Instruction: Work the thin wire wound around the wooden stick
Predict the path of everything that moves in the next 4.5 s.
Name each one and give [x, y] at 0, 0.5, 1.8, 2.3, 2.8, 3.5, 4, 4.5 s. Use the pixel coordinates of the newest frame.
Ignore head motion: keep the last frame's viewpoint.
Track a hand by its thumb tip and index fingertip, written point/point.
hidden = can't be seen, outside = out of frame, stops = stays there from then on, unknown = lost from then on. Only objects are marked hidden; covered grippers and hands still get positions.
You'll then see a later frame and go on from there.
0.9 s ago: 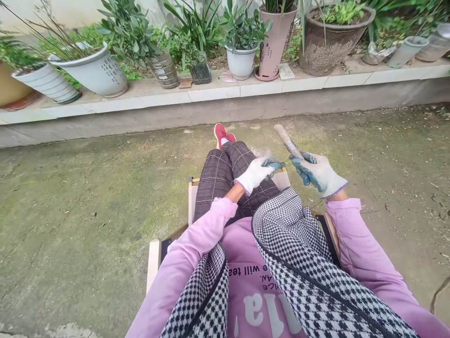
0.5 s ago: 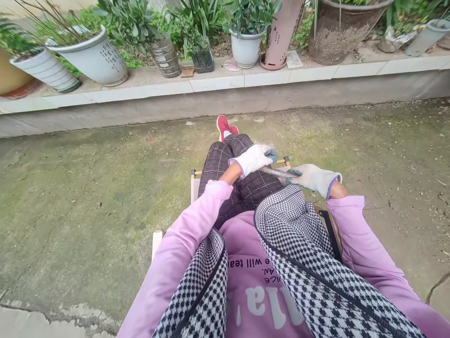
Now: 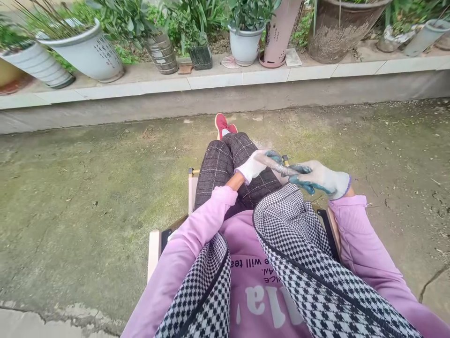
wooden stick wound with thin wire: [277, 166] [292, 133] [306, 121] [313, 123] [314, 124] [313, 122] [312, 122] [319, 112]
left hand: [276, 160]/[278, 161] [279, 150]/[282, 151] [280, 147]/[280, 155] [282, 162]/[280, 165] [275, 151]/[282, 163] [276, 154]/[281, 164] [279, 167]/[279, 169] [280, 171]/[281, 167]
right hand: [287, 180]/[284, 177] [290, 149]/[292, 150] [301, 140]/[297, 139] [306, 136]/[303, 136] [306, 138]/[303, 137] [305, 139]/[303, 137] [304, 139]/[301, 137] [310, 136]/[303, 134]

